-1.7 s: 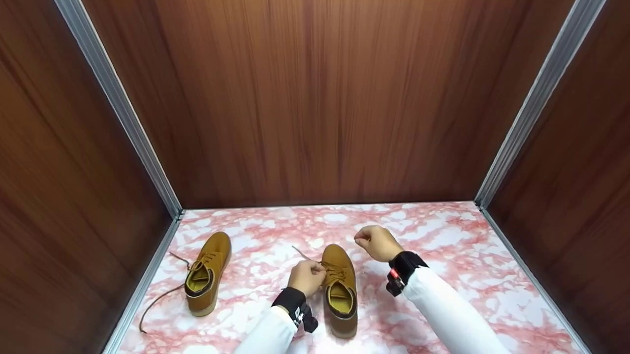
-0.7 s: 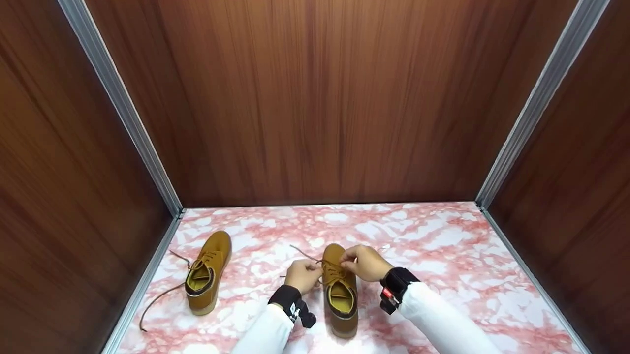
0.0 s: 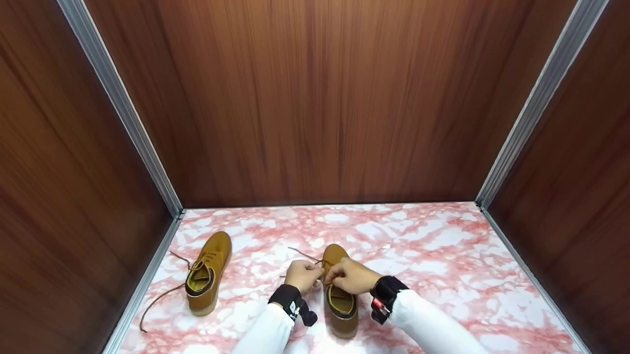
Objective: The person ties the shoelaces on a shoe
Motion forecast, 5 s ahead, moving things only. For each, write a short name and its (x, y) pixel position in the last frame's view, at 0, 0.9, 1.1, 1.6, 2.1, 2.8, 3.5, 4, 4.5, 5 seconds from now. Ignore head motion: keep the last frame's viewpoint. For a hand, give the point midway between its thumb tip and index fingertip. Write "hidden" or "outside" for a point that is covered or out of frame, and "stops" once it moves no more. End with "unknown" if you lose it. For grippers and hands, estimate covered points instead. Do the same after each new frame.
left hand: (328, 269) (326, 268) (319, 265) (308, 262) (314, 261) (316, 270) (316, 271) (313, 268) (317, 273) (321, 275)
right hand: (336, 280) (337, 277) (338, 277) (340, 276) (341, 276) (342, 276) (344, 271) (345, 268) (347, 264) (350, 262)

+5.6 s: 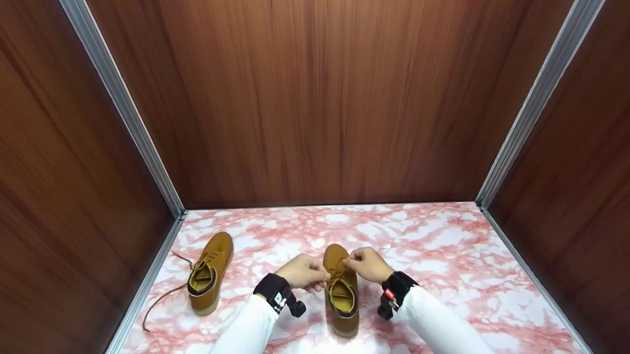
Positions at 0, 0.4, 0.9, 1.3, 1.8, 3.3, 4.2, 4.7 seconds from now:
left hand: (333, 276) (338, 273) (341, 285) (335, 265) (344, 269) (342, 271) (341, 267) (339, 265)
right hand: (352, 261) (353, 261) (352, 260) (351, 259) (352, 258) (365, 264) (352, 283) (354, 279)

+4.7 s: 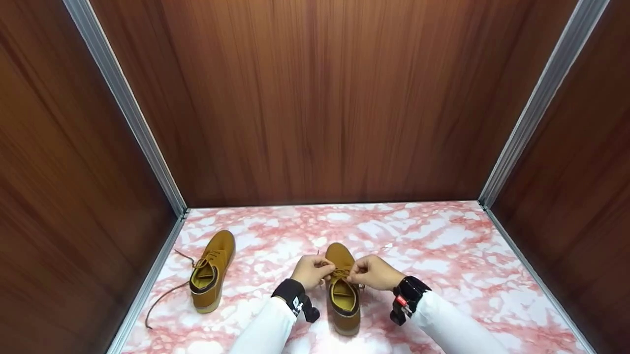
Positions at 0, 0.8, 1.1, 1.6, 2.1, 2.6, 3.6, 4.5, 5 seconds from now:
left hand: (340, 264) (338, 267) (338, 268) (340, 268) (340, 268) (342, 269) (340, 272) (342, 274) (343, 280)

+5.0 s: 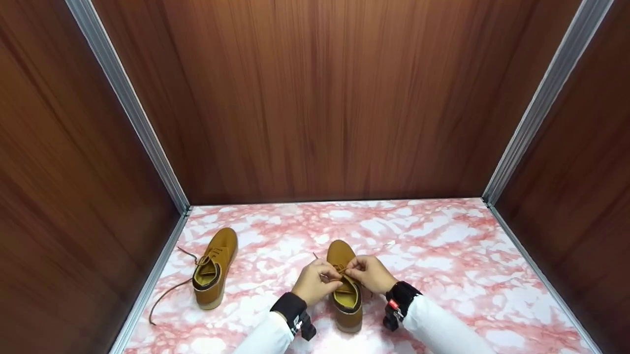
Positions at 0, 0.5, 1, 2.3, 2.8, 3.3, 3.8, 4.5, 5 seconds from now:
left hand: (346, 278) (340, 274) (336, 259) (347, 266) (346, 265) (345, 265) (345, 264) (340, 261) (333, 260)
right hand: (352, 269) (351, 267) (351, 267) (357, 264) (361, 273) (357, 282) (357, 281) (361, 266) (365, 259)

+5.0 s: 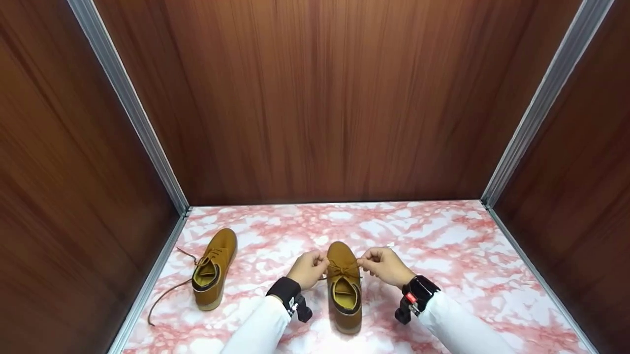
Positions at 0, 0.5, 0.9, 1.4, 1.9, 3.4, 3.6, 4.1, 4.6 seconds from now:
left hand: (333, 262) (326, 264) (324, 266) (330, 263) (334, 270) (325, 271) (325, 272) (321, 276) (321, 276)
right hand: (365, 260) (369, 260) (373, 262) (371, 266) (370, 269) (383, 263) (384, 263) stops

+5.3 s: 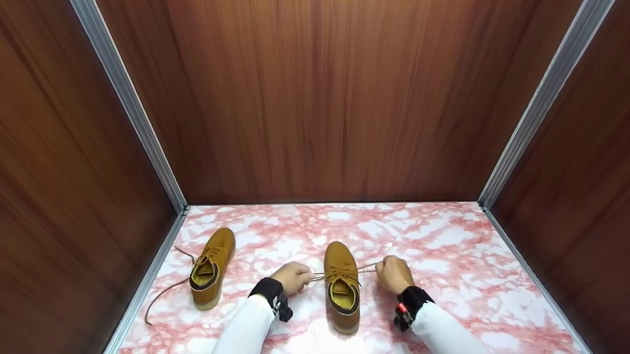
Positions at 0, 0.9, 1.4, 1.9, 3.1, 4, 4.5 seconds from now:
tan leather shoe: (342, 286) (342, 286) (342, 286) (342, 286) (342, 285) (366, 244) (370, 243)
brown shoelace: (342, 272) (341, 273) (342, 272) (341, 273) (341, 273) (365, 235) (369, 233)
left hand: (315, 277) (315, 279) (321, 276) (318, 254) (344, 287) (366, 248) (369, 245)
right hand: (387, 264) (388, 265) (383, 264) (373, 256) (358, 294) (383, 250) (387, 250)

